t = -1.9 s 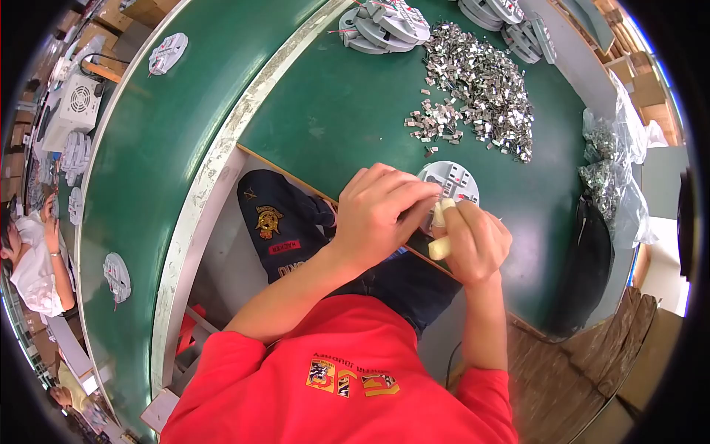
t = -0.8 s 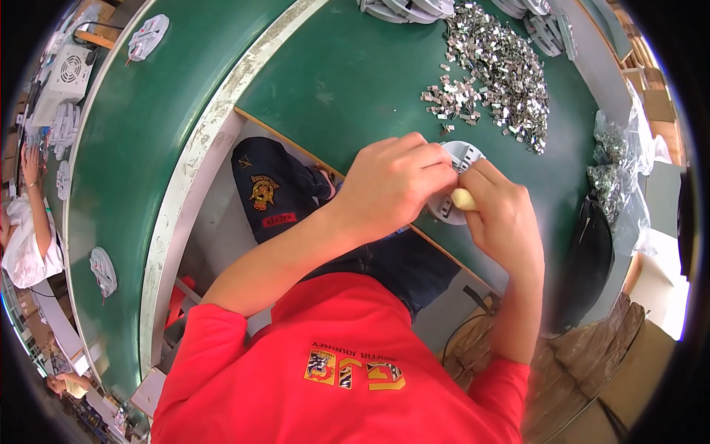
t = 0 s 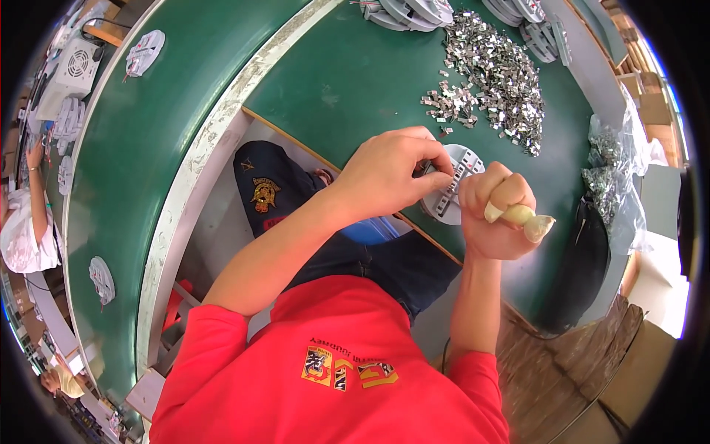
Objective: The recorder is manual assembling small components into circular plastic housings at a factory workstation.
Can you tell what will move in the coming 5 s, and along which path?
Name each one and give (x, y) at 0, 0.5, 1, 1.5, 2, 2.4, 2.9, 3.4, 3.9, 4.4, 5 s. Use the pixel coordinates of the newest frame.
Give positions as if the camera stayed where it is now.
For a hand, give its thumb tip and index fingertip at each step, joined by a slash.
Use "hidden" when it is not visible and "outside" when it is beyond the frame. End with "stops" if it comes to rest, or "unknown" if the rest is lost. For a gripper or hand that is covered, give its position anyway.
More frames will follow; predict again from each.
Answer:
round gray plastic housing: (453, 184) (447, 180) (448, 179) (88, 159) (58, 178) (58, 178) hidden hidden hidden hidden hidden
round gray plastic housing: (101, 280) (101, 280) (101, 280) (101, 280) (106, 302) (110, 317) (454, 181) (458, 194) stops
small yellow-handled screwdriver: (516, 213) (500, 202) (512, 184) (567, 194) (549, 182) (548, 195) (467, 212) (469, 218) (468, 217) (479, 197) (484, 161)
small metal clip: hidden hidden hidden hidden hidden hidden hidden hidden (445, 129) (440, 109) (448, 120)
left hand: (445, 183)/(443, 171) (447, 182)/(450, 166) (443, 179)/(443, 159) (87, 177)/(86, 183) (92, 211)/(78, 211) (123, 320)/(101, 297) (435, 219)/(462, 149) (428, 188)/(407, 187) (441, 122)/(432, 117) (431, 112)/(432, 106) (440, 122)/(442, 118)
right hand: (558, 225)/(493, 211) (532, 222)/(478, 204) (544, 192)/(491, 183) (589, 202)/(572, 184) (580, 184)/(552, 176) (579, 198)/(547, 193) (446, 205)/(470, 173) (451, 213)/(477, 181) (450, 211)/(477, 180) (460, 188)/(484, 154) (464, 141)/(472, 130)

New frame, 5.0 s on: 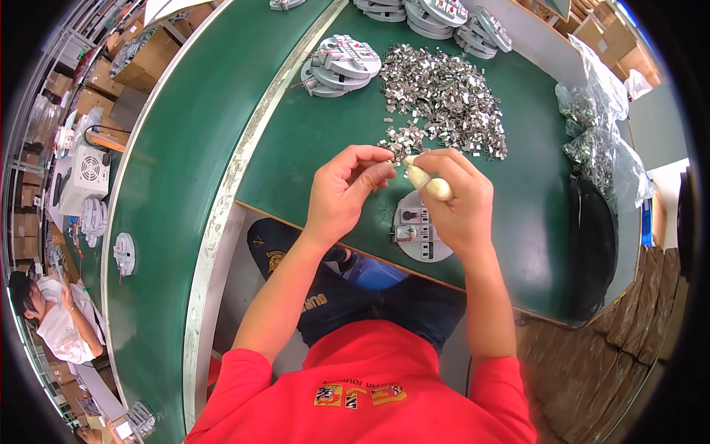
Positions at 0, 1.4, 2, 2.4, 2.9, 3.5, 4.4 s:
small yellow-handled screwdriver: (438, 190) (452, 227) (456, 227) (458, 231) (445, 231) (423, 236) (440, 256)
small metal clip: (397, 164) (418, 219) (422, 221) hidden hidden hidden hidden
left hand: (389, 169)/(392, 164) (410, 231)/(410, 223) (413, 230)/(412, 223) (410, 227)/(405, 220) (408, 229)/(403, 222) (406, 232)/(405, 221) (383, 186)/(380, 178)
right hand: (416, 179)/(418, 166) (429, 231)/(432, 221) (435, 234)/(438, 223) (446, 233)/(448, 221) (437, 232)/(439, 222) (433, 231)/(428, 221) (441, 243)/(431, 216)

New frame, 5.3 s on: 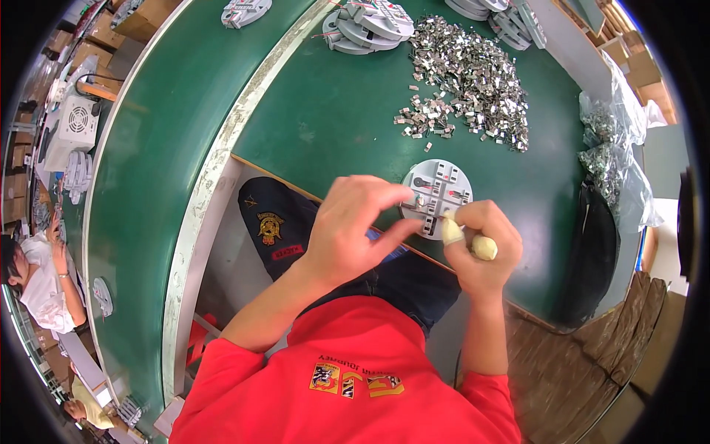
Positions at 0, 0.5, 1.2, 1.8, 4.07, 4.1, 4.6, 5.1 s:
round gray plastic housing: (435, 199) (445, 195) (446, 197) (442, 201) (440, 201) (440, 202) (440, 194) (120, 196)
small yellow-handled screwdriver: (484, 248) (449, 257) (465, 245) (475, 226) (514, 195) (516, 196) (493, 186) (548, 179)
left hand: (418, 225)/(418, 205) (422, 197)/(426, 190) (424, 200)/(429, 189) (426, 205)/(429, 198) (434, 196)/(432, 179) (433, 197)/(431, 180) (437, 196)/(432, 174) (119, 223)/(115, 223)
right hand: (446, 228)/(451, 218) (441, 216)/(449, 207) (454, 216)/(458, 207) (455, 216)/(455, 206) (563, 195)/(498, 199) (560, 194)/(496, 199) (526, 184)/(473, 188) (585, 171)/(547, 184)

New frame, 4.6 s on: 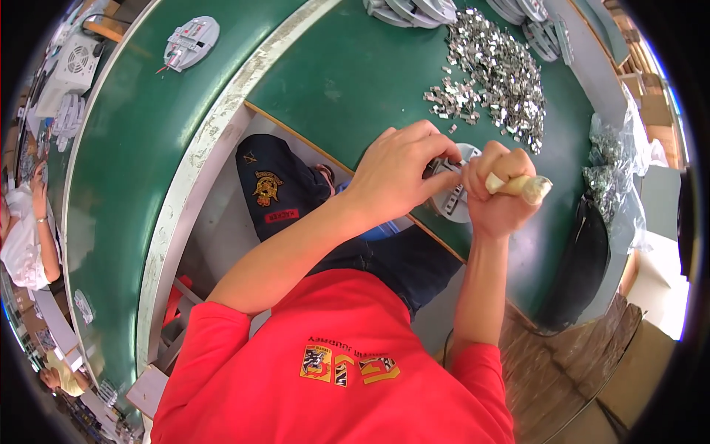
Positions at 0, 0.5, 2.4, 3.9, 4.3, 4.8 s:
round gray plastic housing: (457, 183) (111, 141) (62, 177) hidden hidden hidden
round gray plastic housing: (83, 306) (83, 306) (64, 264) (466, 199) (456, 192) (473, 197)
round gray plastic housing: (191, 43) (191, 43) (466, 9) (441, 26) stops
small yellow-handled screwdriver: (515, 185) (560, 190) (484, 16) (470, 230) (473, 223) (519, 206)
small metal clip: hidden hidden hidden hidden (455, 126) (490, 159)
left hand: (453, 184)/(451, 163) (105, 172)/(100, 172) (68, 264)/(65, 276) (477, 181)/(463, 173) (449, 128)/(444, 122) (484, 159)/(479, 160)
right hand: (548, 190)/(493, 184) (595, 191)/(560, 195) (439, 13)/outside (455, 222)/(473, 188) (460, 211)/(479, 181) (478, 179)/(491, 169)

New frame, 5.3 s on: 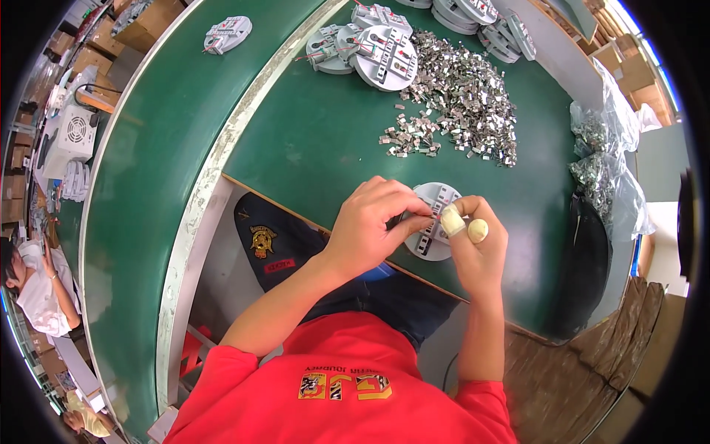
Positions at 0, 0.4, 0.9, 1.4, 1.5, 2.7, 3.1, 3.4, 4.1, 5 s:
small yellow-handled screwdriver: (477, 230) (473, 229) (451, 240) (444, 246) (447, 256) (471, 221) (473, 233) (471, 270) (438, 271) (459, 246)
left hand: (423, 223)/(422, 211) (423, 227)/(423, 216) (418, 228)/(417, 219) (419, 226)/(416, 217) (420, 226)/(416, 218) (395, 191)/(397, 185) (401, 243)/(420, 245) (406, 228)/(409, 217) (422, 220)/(426, 210) (421, 230)/(424, 223)
right hand: (445, 217)/(448, 218) (440, 221)/(442, 222) (444, 236)/(448, 227) (441, 242)/(436, 226) (442, 245)/(436, 225) (438, 213)/(440, 203) (428, 235)/(426, 250) (433, 254)/(436, 243) (430, 232)/(442, 225) (443, 242)/(445, 230)

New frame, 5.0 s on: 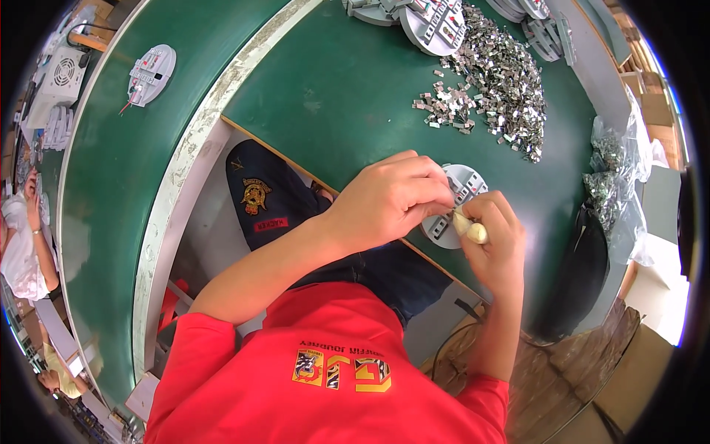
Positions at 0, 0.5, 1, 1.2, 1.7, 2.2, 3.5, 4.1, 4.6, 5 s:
round gray plastic housing: (455, 205) (450, 204) (457, 205) (466, 200) (460, 196) (457, 196) (433, 201) (58, 199) (47, 183) (47, 183)
round gray plastic housing: (151, 74) (151, 74) (151, 74) (151, 74) (151, 74) (151, 74) (151, 74) (151, 74) (94, 195) (437, 204)
small yellow-handled screwdriver: (476, 233) (467, 230) (470, 203) (552, 241) (521, 223) (519, 242) (564, 196) (565, 186) (543, 202) (458, 227)
left hand: (442, 209)/(448, 203) (441, 211)/(447, 206) (440, 202)/(444, 194) (448, 193)/(451, 181) (453, 189)/(460, 168) (454, 191)/(462, 176) (429, 210)/(439, 186) (59, 202)/(58, 212) (139, 198)/(100, 172) (425, 236)/(444, 173)
right hand: (460, 226)/(466, 213) (459, 226)/(463, 218) (460, 201)/(474, 205) (552, 234)/(514, 229) (562, 236)/(495, 221) (555, 265)/(492, 235) (593, 205)/(558, 202) (591, 187)/(571, 187) (583, 200)/(541, 203) (434, 222)/(467, 177)

